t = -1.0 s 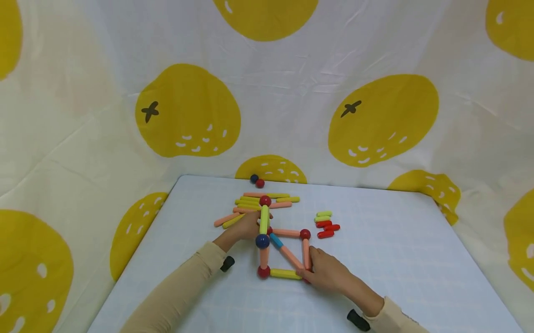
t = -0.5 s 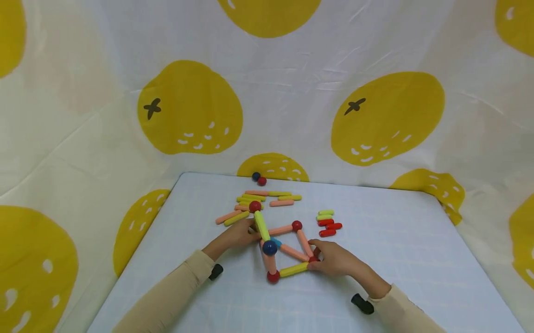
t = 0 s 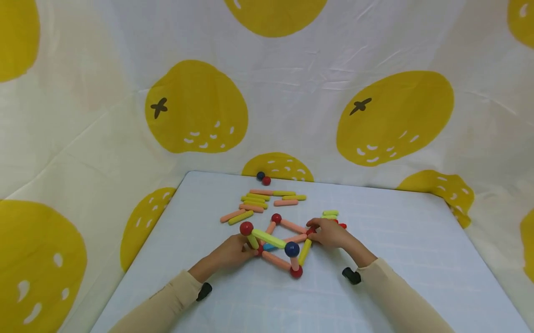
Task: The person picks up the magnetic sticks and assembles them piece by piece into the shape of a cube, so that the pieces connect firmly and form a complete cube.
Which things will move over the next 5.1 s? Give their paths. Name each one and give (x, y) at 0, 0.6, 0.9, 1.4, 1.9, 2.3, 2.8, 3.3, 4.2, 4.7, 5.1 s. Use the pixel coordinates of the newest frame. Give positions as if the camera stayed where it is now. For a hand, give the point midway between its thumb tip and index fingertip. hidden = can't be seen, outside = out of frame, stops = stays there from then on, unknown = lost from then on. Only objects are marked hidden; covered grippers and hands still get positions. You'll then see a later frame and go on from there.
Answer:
magnetic stick-and-ball frame: (278, 244) (283, 234) (284, 233) (284, 229) (283, 230) (285, 230) stops
short red magnetic stick: (330, 233) (330, 233) (330, 233) (330, 233) (330, 233) (330, 233) (330, 234) (331, 233) (285, 241) (277, 232) (277, 231)
short red magnetic stick: (343, 226) (343, 226) (343, 226) (343, 226) (343, 226) (336, 227) (325, 227) stops
left hand: (257, 253) (267, 254) (268, 252) (267, 245) (264, 227) (263, 220) (263, 220) (263, 220) (266, 224) (268, 225) (270, 226)
right hand: (307, 235) (298, 215) (299, 214) (300, 211) (332, 213) (344, 230) (335, 233) (337, 234) (289, 243) (281, 235) (280, 232)

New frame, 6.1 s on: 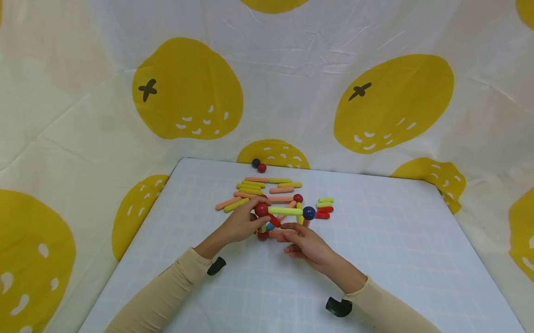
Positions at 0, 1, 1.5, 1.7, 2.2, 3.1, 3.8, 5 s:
long yellow magnetic stick: (290, 185) (290, 185) (290, 185) (290, 185) (292, 182) (325, 211) (302, 234) (289, 262)
right hand: (281, 232) (310, 186) (303, 183) (300, 183) (301, 183) (334, 213) (312, 237) (296, 257)

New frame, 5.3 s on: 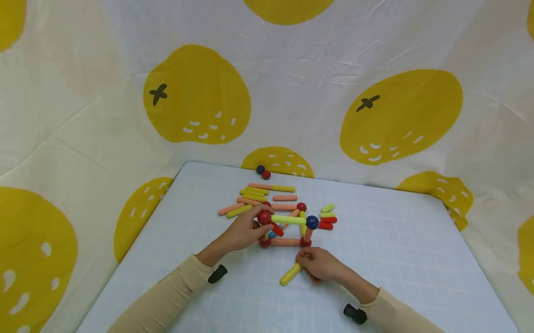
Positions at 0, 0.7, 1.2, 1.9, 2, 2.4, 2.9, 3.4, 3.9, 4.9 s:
long yellow magnetic stick: (291, 274) (283, 265) (293, 270) (291, 269) (290, 268) (289, 255) (294, 241) (294, 239) (293, 235) (294, 234)
right hand: (296, 265) (281, 271) (304, 261) (302, 267) (300, 268) (298, 259) (304, 247) (300, 246) (295, 237) (312, 242)

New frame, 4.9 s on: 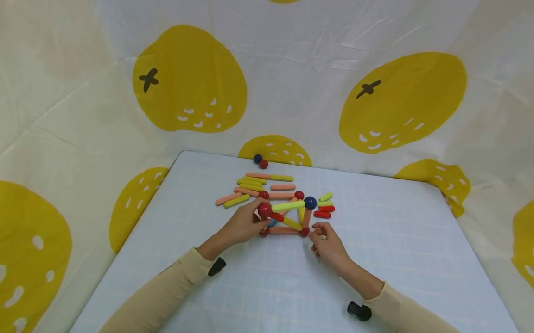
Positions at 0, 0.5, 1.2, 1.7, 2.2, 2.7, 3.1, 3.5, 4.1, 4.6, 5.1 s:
short red magnetic stick: (277, 216) (277, 216) (262, 206) (262, 199) (261, 196) hidden hidden hidden hidden hidden hidden
long yellow magnetic stick: (293, 224) (293, 224) (272, 227) (265, 223) (262, 222) (262, 222) hidden hidden hidden hidden hidden
long pink magnetic stick: (246, 191) (246, 191) (246, 191) (246, 191) (246, 191) (246, 191) (287, 195) (287, 194) (293, 185) (295, 192) (294, 213)
short red magnetic stick: (322, 215) (322, 215) (327, 234) (319, 251) (316, 256) (312, 260) stops
left hand: (271, 217) (263, 233) (268, 207) (268, 198) (254, 191) (268, 205) (276, 215) (275, 216) stops
right hand: (310, 233) (304, 235) (281, 255) (266, 257) (274, 250) (310, 212) (293, 203) (290, 205) (297, 191) (302, 194) (300, 213)

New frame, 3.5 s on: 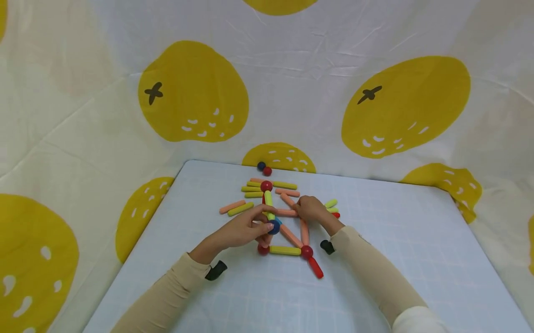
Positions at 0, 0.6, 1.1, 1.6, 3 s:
long pink magnetic stick: (289, 201) (294, 192) (295, 200) (294, 221) (288, 228)
right hand: (293, 212) (300, 197) (305, 201) (302, 220) (299, 230)

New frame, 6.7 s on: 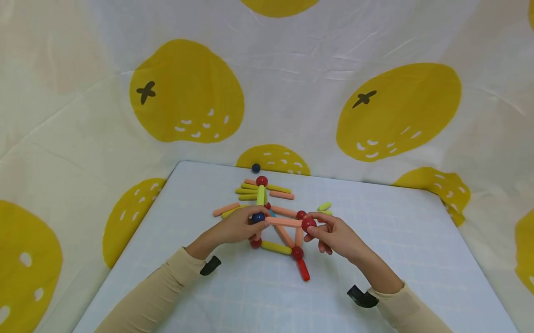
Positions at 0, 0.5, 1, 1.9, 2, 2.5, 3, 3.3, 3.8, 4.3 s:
long pink magnetic stick: (282, 195) (282, 195) (282, 195) (282, 195) (282, 195) (281, 194) (286, 192) (302, 203) (322, 237) (313, 239)
right hand: (305, 226) (305, 233) (306, 236) (303, 195) (300, 194) (290, 196) (292, 195) (308, 207) (324, 241) (312, 246)

